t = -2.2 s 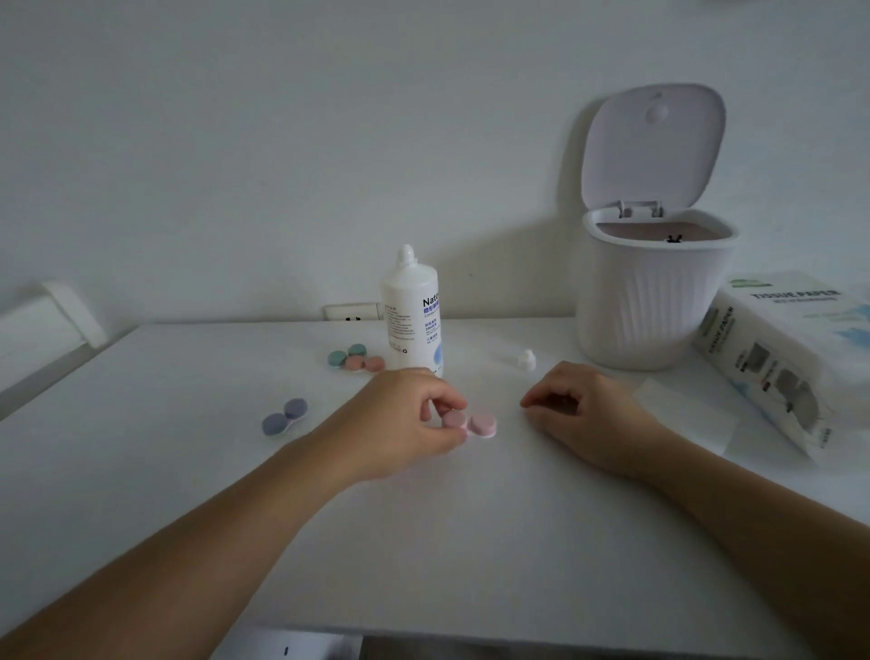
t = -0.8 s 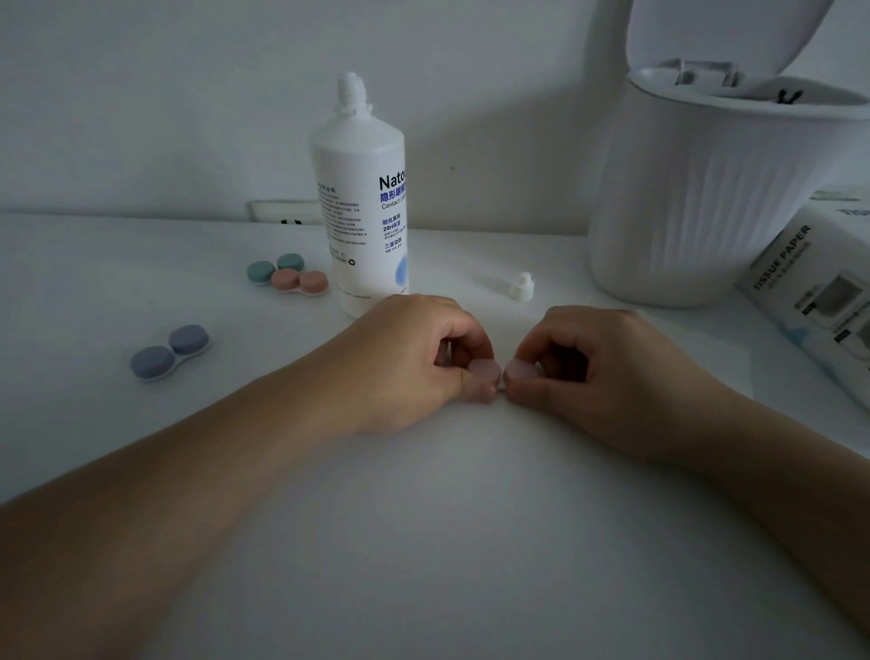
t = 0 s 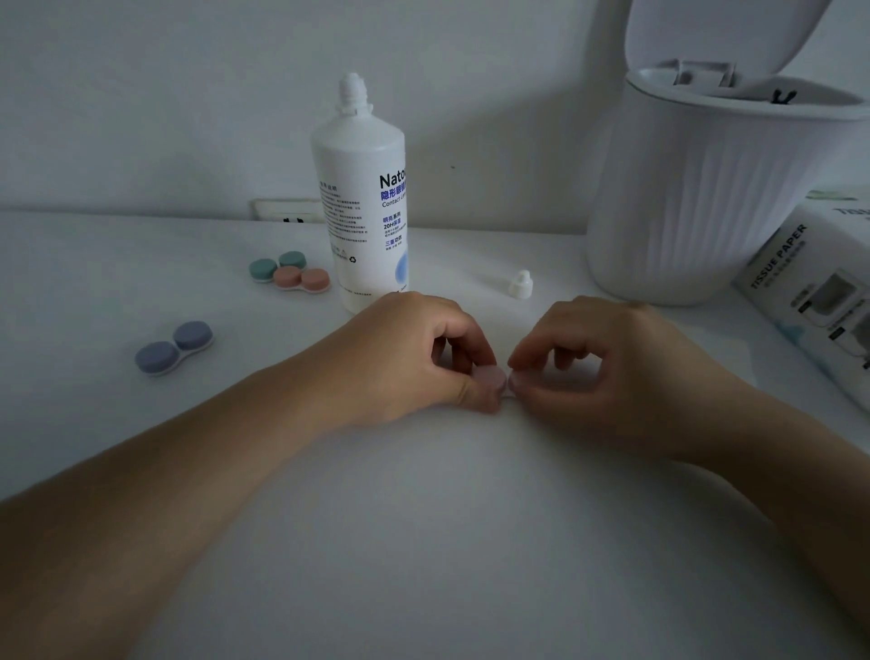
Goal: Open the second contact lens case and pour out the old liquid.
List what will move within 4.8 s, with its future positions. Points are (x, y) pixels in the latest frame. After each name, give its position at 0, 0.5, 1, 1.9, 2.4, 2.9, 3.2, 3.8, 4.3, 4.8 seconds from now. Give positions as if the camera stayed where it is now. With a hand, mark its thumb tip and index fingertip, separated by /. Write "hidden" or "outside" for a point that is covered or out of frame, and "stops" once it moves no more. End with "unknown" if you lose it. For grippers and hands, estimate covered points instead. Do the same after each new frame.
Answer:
pink lens case cap: (525, 380) (527, 379) (528, 374) (562, 333) (559, 330) stops
left hand: (506, 402)/(494, 375) (507, 402)/(496, 373) (507, 403)/(497, 372) (504, 403)/(493, 374) (506, 399)/(495, 373) (501, 401)/(514, 372) (509, 395)/(506, 380) (506, 396)/(521, 358) (499, 393)/(525, 360) (498, 385)/(530, 351)
right hand: (516, 384)/(512, 374) (526, 388)/(509, 370) (515, 377)/(509, 349) (557, 332)/(563, 327) (541, 379)/(530, 357) (524, 394)/(523, 372) (524, 393)/(530, 378) stops

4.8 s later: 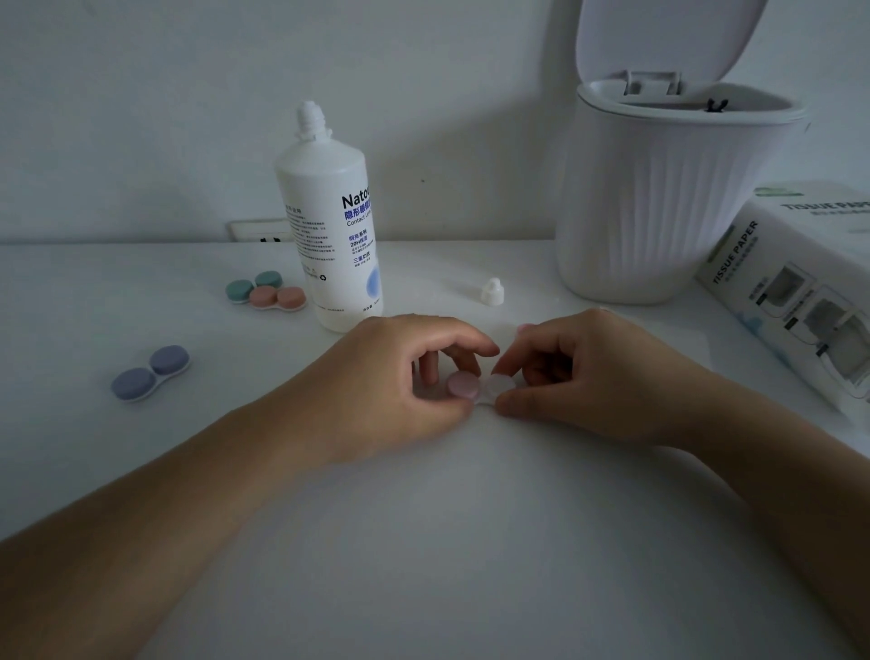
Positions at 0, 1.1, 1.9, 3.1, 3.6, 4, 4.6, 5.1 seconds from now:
white contact lens case base: (484, 392) (483, 391) (486, 392) (480, 382) (490, 351) (540, 178) (631, 58) (638, 63)
pink lens case cap: (464, 385) (442, 355) hidden hidden hidden (439, 349) stops
white folded tissue: (676, 348) (676, 348) (676, 348) (676, 348) (672, 361) (741, 366) (751, 364) (815, 356)
left hand: (470, 391)/(498, 357) (454, 363)/(435, 348) (471, 413)/(472, 378) (474, 401)/(468, 375) (480, 365)/(473, 352) (526, 186)/(517, 177) (623, 43)/(626, 38) (638, 47)/(629, 56)
right hand: (498, 401)/(498, 383) (494, 398)/(499, 386) (497, 396)/(494, 380) (630, 397)/(630, 354) (630, 358)/(631, 363) (654, 341)/(663, 352) (647, 343)/(654, 356) (674, 338)/(652, 347)

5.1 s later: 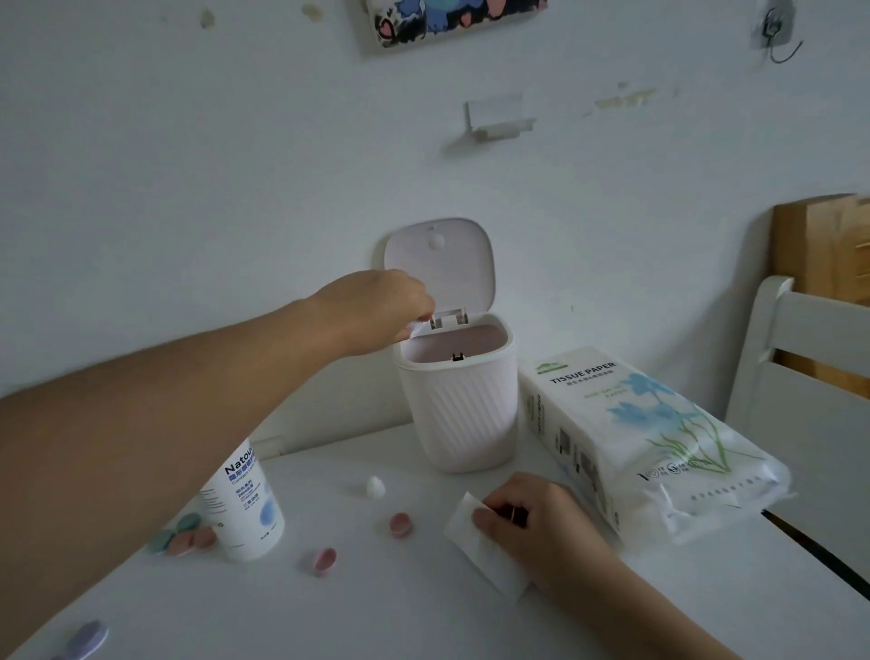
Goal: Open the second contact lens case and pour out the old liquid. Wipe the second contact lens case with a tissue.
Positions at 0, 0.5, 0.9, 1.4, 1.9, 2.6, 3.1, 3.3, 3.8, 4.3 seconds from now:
white contact lens case base: (420, 327) (424, 327) (427, 327) (431, 326) (356, 443) (328, 509) (320, 528) (328, 541) (329, 531) (309, 516)
white folded tissue: (488, 546) (488, 549) (488, 551) (486, 555) (446, 537) (267, 552) (275, 586) (279, 584) (284, 602) (255, 585)
left hand: (414, 321)/(415, 322) (409, 306)/(419, 312) (417, 309)/(435, 314) (423, 320)/(424, 323) (346, 448)/(341, 448) (331, 525)/(335, 490) (329, 537)/(335, 502) (347, 553)/(326, 538) (328, 539)/(336, 520) (324, 529)/(322, 496)
right hand: (478, 515)/(478, 518) (477, 515)/(480, 516) (476, 514)/(479, 513) (476, 513)/(480, 513) (478, 478)/(470, 488) (363, 476)/(353, 494) (355, 512)/(357, 537) (356, 514)/(356, 540) (341, 541)/(365, 569) (343, 513)/(343, 541)

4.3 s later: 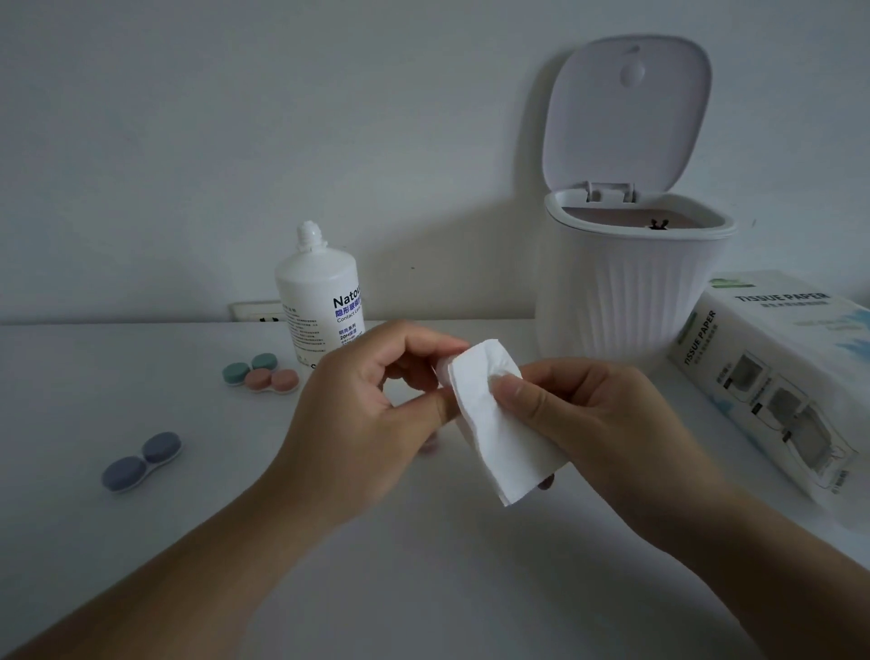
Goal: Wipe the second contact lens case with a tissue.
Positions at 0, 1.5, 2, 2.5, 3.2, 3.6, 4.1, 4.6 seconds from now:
white contact lens case base: (451, 373) (472, 402) (482, 400) (499, 404) (491, 416) (482, 384) (459, 375) (489, 403)
white folded tissue: (502, 422) (501, 402) (503, 419) (519, 398) (514, 390) (533, 350) (581, 396) (554, 457)
left hand: (468, 393)/(473, 352) (478, 424)/(495, 380) (480, 415)/(485, 371) (507, 437)/(484, 399) (515, 439)/(478, 411) (493, 406)/(466, 379) (463, 391)/(441, 380) (491, 422)/(471, 401)
right hand: (501, 378)/(486, 413) (492, 397)/(487, 403) (499, 406)/(476, 428) (520, 383)/(497, 423) (529, 376)/(497, 420) (556, 345)/(526, 345) (592, 380)/(562, 392) (518, 413)/(506, 371)

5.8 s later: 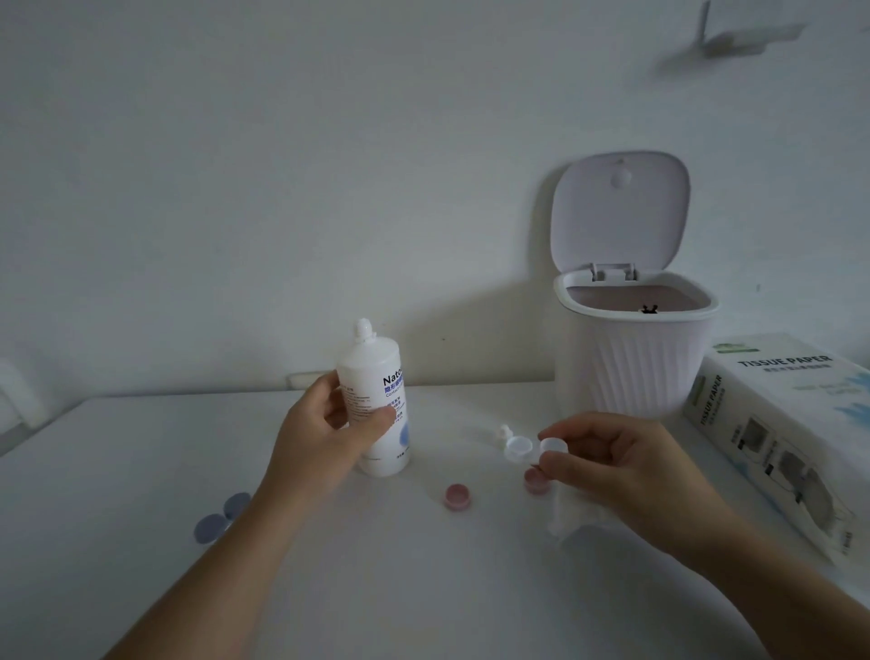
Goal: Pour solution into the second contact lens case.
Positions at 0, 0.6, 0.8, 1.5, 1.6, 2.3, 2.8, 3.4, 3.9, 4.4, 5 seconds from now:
white contact lens case base: (536, 450) (525, 456) (527, 453) (524, 464) (523, 465) (519, 473) (518, 478) (516, 479) (515, 477) stops
white contact lens solution bottle: (374, 403) (411, 408) (411, 412) (407, 420) (407, 421) (404, 416) (403, 412) stops
left hand: (390, 418)/(375, 378) (428, 453)/(413, 374) (422, 459)/(411, 375) (407, 459)/(426, 391) (405, 460)/(426, 393) (398, 442)/(426, 389) (389, 435)/(426, 390) stops
right hand: (540, 460)/(536, 445) (540, 472)/(523, 443) (543, 472)/(524, 433) (534, 484)/(521, 452) (534, 486)/(521, 456) (525, 488)/(517, 464) (522, 489)/(517, 468) (520, 489)/(516, 472) (521, 489)/(515, 468) (522, 486)/(514, 463) (520, 482)/(515, 464)

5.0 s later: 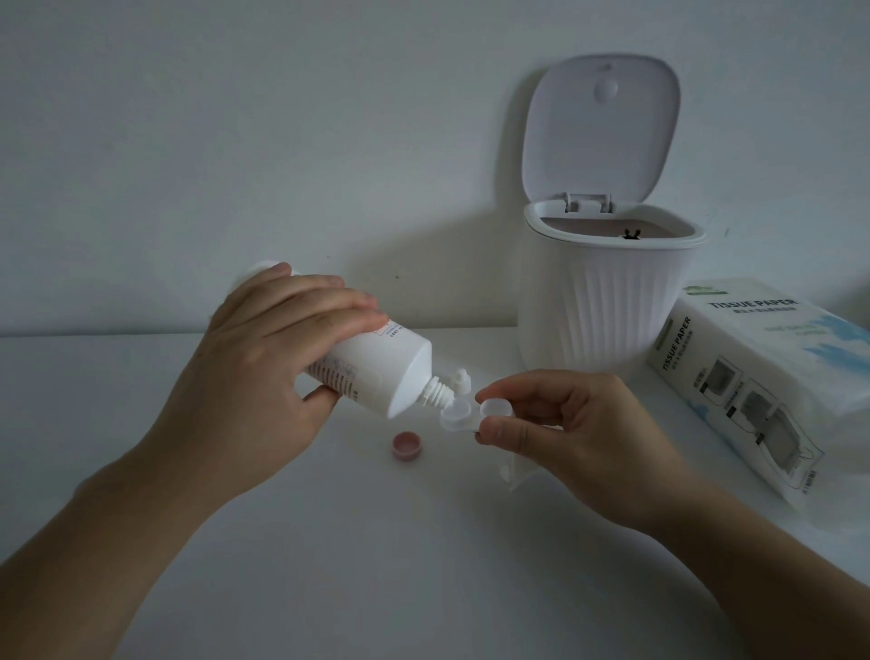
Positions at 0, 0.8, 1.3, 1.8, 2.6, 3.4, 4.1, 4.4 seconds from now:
white contact lens case base: (476, 415) (481, 402) (481, 404) (484, 395) (459, 462) (461, 491) (441, 493) (440, 483)
white contact lens solution bottle: (343, 346) (341, 347) (342, 344) (342, 346) (346, 343) (350, 343) (358, 349) (360, 353)
left hand: (329, 370)/(372, 317) (339, 377)/(365, 312) (333, 367)/(367, 308) (346, 385)/(355, 304) (367, 389)/(346, 308) (371, 388)/(350, 304) (375, 394)/(356, 315) (377, 399)/(359, 317)
right hand: (479, 426)/(473, 406) (494, 413)/(480, 389) (492, 414)/(478, 388) (495, 404)/(481, 375) (470, 481)/(470, 448) (481, 482)/(499, 469) (436, 530)/(440, 478) (444, 507)/(452, 483)

